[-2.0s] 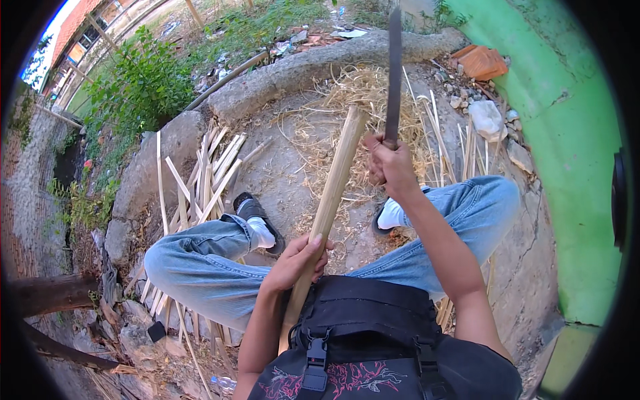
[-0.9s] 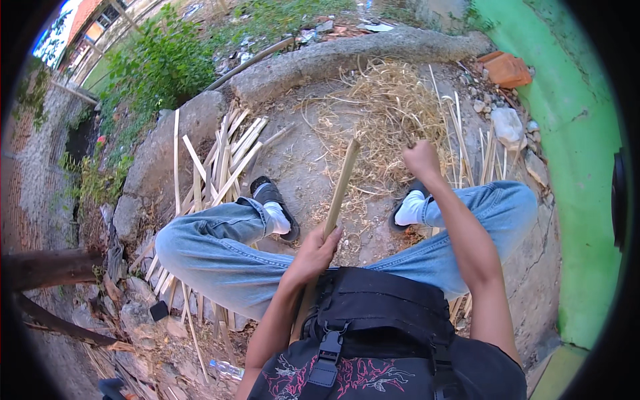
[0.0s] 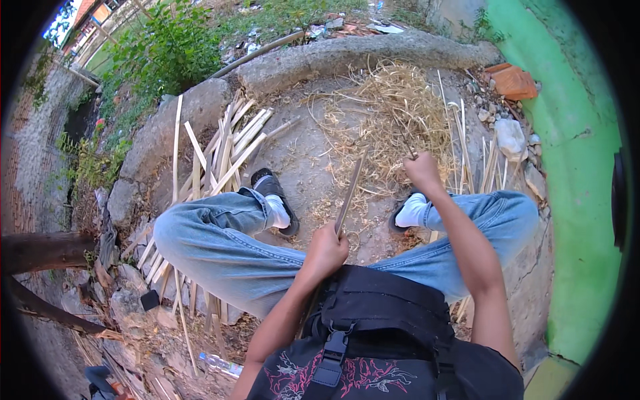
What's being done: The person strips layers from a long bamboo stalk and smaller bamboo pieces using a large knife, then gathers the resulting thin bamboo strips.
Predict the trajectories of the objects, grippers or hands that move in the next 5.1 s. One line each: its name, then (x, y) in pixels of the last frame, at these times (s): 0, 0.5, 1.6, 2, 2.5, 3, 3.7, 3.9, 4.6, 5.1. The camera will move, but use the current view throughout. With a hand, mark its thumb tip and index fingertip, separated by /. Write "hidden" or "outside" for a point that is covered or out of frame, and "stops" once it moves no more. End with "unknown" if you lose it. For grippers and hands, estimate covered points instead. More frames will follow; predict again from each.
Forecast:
large knife: (402, 138) (378, 154) (402, 116) (458, 118) (455, 121) (377, 143) (306, 203) (368, 130) (371, 158) (381, 122)
long bamboo slat with one dark side: (338, 228) (334, 226) (274, 214) (255, 210) (332, 228) (343, 211) (332, 219) (334, 224) stops
right hand: (402, 160)/(407, 165) (391, 175)/(397, 177) (387, 152)/(391, 162) (433, 128)/(411, 127) (409, 144)/(400, 144) (371, 178)/(385, 188) (356, 213)/(359, 212) (382, 166)/(386, 175) (385, 175)/(390, 175) (396, 160)/(400, 163)

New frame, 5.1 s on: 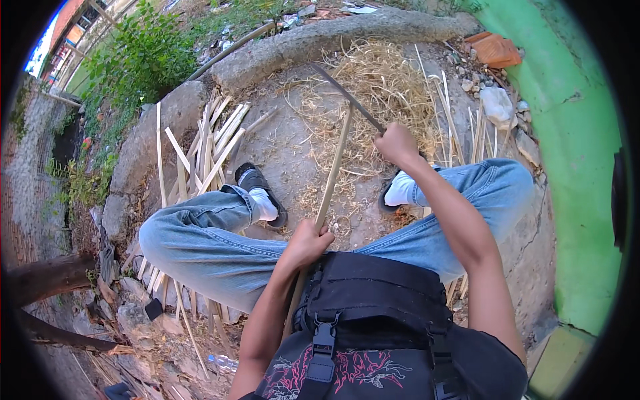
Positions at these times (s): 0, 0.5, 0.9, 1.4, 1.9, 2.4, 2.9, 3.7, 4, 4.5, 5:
large knife: (356, 104) (372, 96) (296, 167) (387, 83) (285, 190) (363, 116) (280, 214) (280, 187) (325, 119) (325, 154) (357, 102)
long bamboo slat with one dark side: (321, 216) (321, 202) (316, 200) (316, 200) (306, 200) (308, 208) (314, 203) (309, 205) (312, 209) (309, 215) (317, 208)
left hand: (330, 231)/(315, 236) (326, 212)/(324, 228) (321, 200)/(328, 211) (312, 201)/(323, 217) (295, 194)/(307, 219) (303, 201)/(309, 229) (334, 233)/(316, 232) (327, 222)/(313, 220) (330, 227)/(313, 222) (333, 234)/(314, 226) (336, 229)/(318, 229)
right hand: (376, 141)/(381, 143) (379, 131)/(385, 140) (349, 180)/(356, 180) (387, 123)/(391, 133) (349, 187)/(354, 184) (372, 134)/(377, 143) (337, 215)/(344, 210) (335, 196)/(340, 191) (358, 153)/(362, 157) (350, 169)/(356, 167) (371, 139)/(379, 150)

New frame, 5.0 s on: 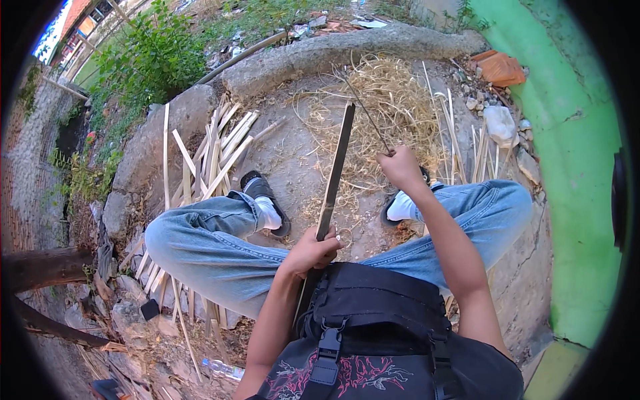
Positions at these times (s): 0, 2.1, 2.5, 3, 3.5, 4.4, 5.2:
large knife: (368, 117) (398, 125) (361, 150) (385, 127) (320, 170) (335, 157) (379, 138)
long bamboo slat with one dark side: (325, 218) (330, 225) (321, 221) (320, 221) (319, 224) (326, 230) (333, 230)
left hand: (343, 240)/(325, 239) (336, 232)/(330, 249) (327, 219)/(329, 236) (329, 217)/(330, 236) (338, 225)/(326, 230) (337, 232)/(327, 232) (336, 236)/(328, 234)
right hand: (380, 153)/(387, 164) (396, 156)/(401, 158) (374, 158)/(381, 167) (395, 147)/(402, 153) (365, 178)/(378, 176) (379, 189)/(382, 189) (386, 159)/(390, 163)

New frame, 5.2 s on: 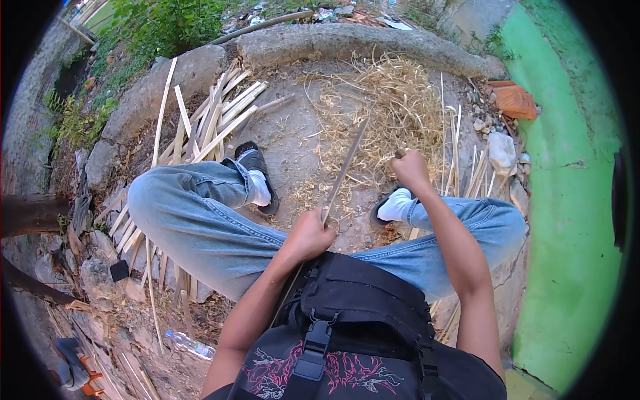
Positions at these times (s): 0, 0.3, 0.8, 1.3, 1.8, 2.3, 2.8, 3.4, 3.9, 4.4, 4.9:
large knife: (385, 135) (396, 107) (420, 92) (318, 181) (360, 132) (347, 129) (358, 152) (386, 124) (410, 113) (434, 113) (299, 187)
long bamboo slat with one dark side: (324, 218) (327, 214) (331, 216) (315, 203) (323, 207) (316, 209) (314, 203) (320, 186) (347, 201) (329, 205) (321, 198)
left hand: (327, 225)/(318, 222) (332, 225)/(322, 217) (333, 226)/(322, 236) (310, 179)/(317, 205) (318, 188)/(321, 216) (312, 186)/(318, 214) (310, 189)/(312, 216) (318, 185)/(316, 210) (360, 203)/(348, 207) (336, 221)/(324, 227) (323, 223)/(316, 219)
right hand: (388, 158)/(390, 162) (383, 138)/(383, 154) (396, 128)/(402, 141) (358, 201)/(373, 207) (375, 177)/(381, 180) (377, 169)/(380, 170) (375, 173)/(378, 171) (380, 158)/(387, 167) (377, 152)/(378, 151) (414, 125)/(417, 139) (343, 203)/(368, 211)

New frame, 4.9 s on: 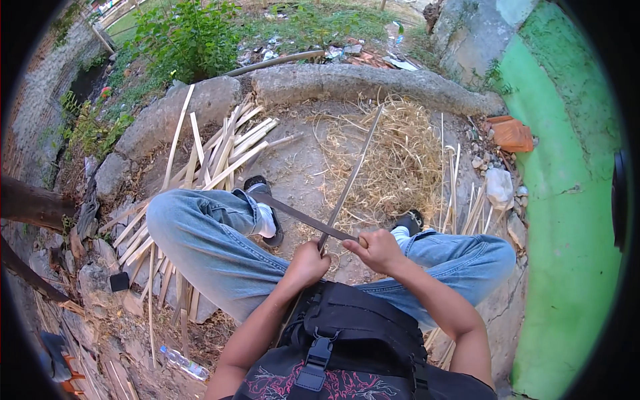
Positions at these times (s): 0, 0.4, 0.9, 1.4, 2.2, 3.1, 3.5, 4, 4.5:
large knife: (308, 220) (355, 198) (372, 154) (324, 192) (339, 181) (403, 141) (311, 196) (428, 156) (420, 137)
long bamboo slat with one dark side: (327, 232) (328, 239) (323, 227) (318, 217) (325, 230) (333, 219) (323, 217) (290, 210) (43, 81)
left hand: (328, 255)/(321, 251) (329, 257)/(321, 253) (326, 236)/(324, 240) (311, 223)/(320, 233) (323, 238)/(324, 250) (322, 231)/(324, 243) (309, 223)/(318, 238) (297, 215)/(285, 226) (56, 54)/(67, 65)
right hand: (347, 237)/(370, 246) (367, 211)/(382, 227) (390, 183)/(402, 212) (357, 219)/(379, 234) (370, 188)/(383, 214) (408, 168)/(401, 198) (354, 211)/(372, 228) (431, 167)/(415, 187) (408, 162)/(409, 186)

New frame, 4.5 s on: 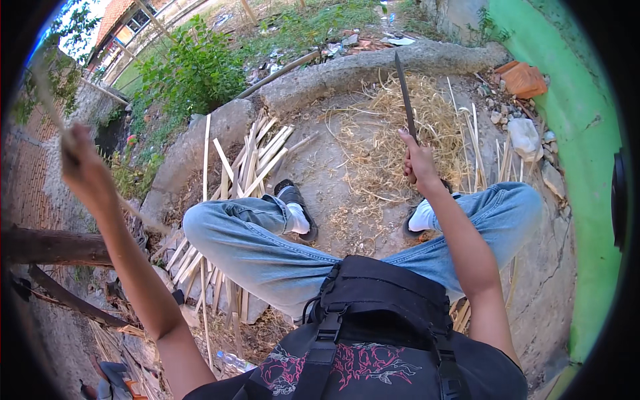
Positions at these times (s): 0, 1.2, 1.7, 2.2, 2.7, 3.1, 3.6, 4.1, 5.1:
large knife: (407, 103) (517, 122) (514, 130) (502, 121) (486, 146) (441, 154) (409, 158) (368, 180) (342, 214)
long bamboo slat with one dark side: (72, 150) (314, 206) (317, 201) (314, 210) (341, 217) (361, 220) (357, 239) (345, 254) (323, 250)
left hand: (76, 130)/(87, 135) (284, 203)/(300, 191) (321, 237)/(327, 234) (286, 229)/(271, 208) (294, 245)/(283, 221) (339, 242)/(337, 214) (313, 276)/(311, 251) (307, 289)/(305, 268) (323, 262)/(315, 243)
right hand: (402, 131)/(411, 153) (459, 181)/(468, 172) (449, 178)/(463, 162) (446, 179)/(459, 164) (450, 207)/(455, 221) (435, 216)/(439, 214) (416, 219)/(428, 224) (398, 230)/(410, 226) (381, 250)/(403, 251)

